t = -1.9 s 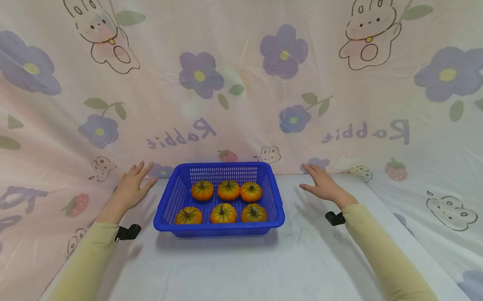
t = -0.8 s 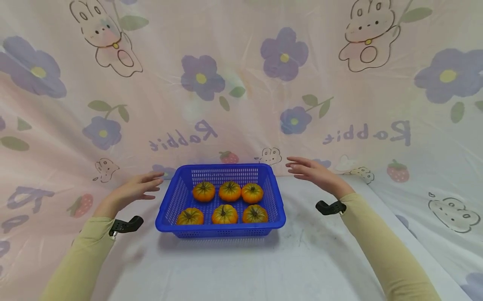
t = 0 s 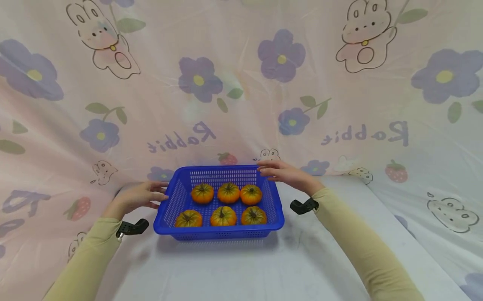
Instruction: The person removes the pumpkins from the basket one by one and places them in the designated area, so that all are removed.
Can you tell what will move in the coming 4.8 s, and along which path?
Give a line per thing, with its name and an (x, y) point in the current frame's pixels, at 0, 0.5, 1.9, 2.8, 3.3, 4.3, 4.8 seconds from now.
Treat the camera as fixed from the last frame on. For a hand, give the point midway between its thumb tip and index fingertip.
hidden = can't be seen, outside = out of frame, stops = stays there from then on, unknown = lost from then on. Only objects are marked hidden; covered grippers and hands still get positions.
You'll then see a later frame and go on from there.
small orange pumpkin: (251, 195) (251, 195) (251, 195) (245, 200) (245, 203) (237, 193) (249, 177)
right hand: (261, 169) (252, 177) (246, 179) (244, 191) (244, 195) (239, 185) (253, 169)

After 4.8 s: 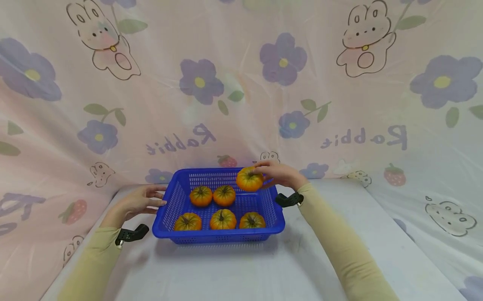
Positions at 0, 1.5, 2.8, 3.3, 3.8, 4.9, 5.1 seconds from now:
small orange pumpkin: (250, 180) (289, 182) (289, 194) stops
right hand: (253, 171) (296, 178) (297, 190) (298, 191) (305, 179) (267, 169) (259, 177)

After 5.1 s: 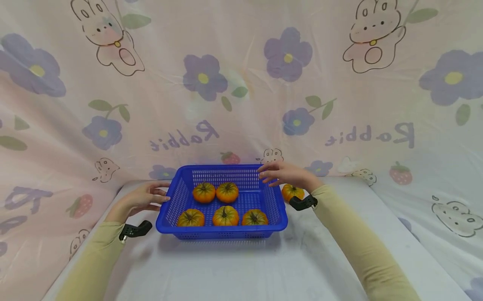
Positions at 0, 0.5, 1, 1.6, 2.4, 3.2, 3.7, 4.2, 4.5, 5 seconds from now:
small orange pumpkin: (255, 219) (255, 219) (255, 219) (255, 219) (255, 219) (254, 219) (252, 218) (253, 218) (251, 215) (255, 197)
right hand: (262, 174) (249, 189) (247, 200) (247, 207) (249, 210) (251, 212) (251, 214) (251, 214) (251, 208) (260, 188)

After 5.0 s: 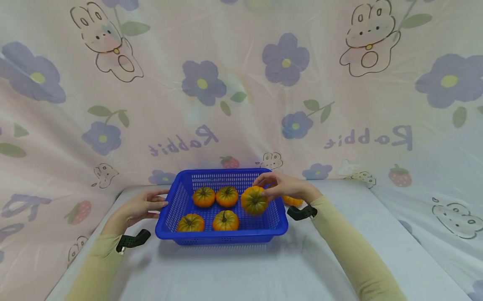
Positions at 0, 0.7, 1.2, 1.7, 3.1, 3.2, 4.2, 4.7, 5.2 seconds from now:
small orange pumpkin: (254, 201) (283, 179) (301, 179) (309, 183) (315, 196) stops
right hand: (260, 192) (293, 173) (314, 173) (323, 179) (329, 191) (329, 192) (334, 188) (332, 171) (302, 163)

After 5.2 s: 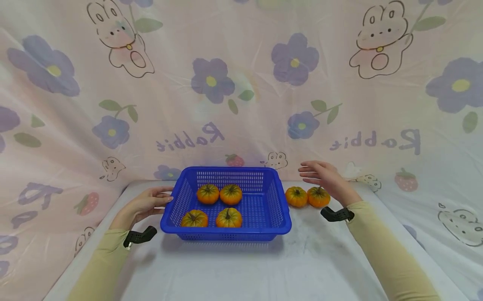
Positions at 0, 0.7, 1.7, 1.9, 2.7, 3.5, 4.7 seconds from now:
right hand: (307, 164) (265, 172) (237, 194) (235, 197) (232, 208) (230, 217) (237, 208)

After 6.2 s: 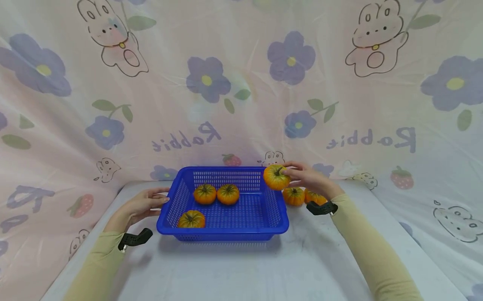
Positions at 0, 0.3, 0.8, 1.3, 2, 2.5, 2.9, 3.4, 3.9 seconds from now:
small orange pumpkin: (276, 177) (291, 180) (316, 185) (336, 184) (339, 188) (339, 194) (339, 196) stops
right hand: (284, 171) (300, 173) (327, 179) (347, 180) (351, 185) (352, 191) (354, 194) (354, 195) (361, 196)

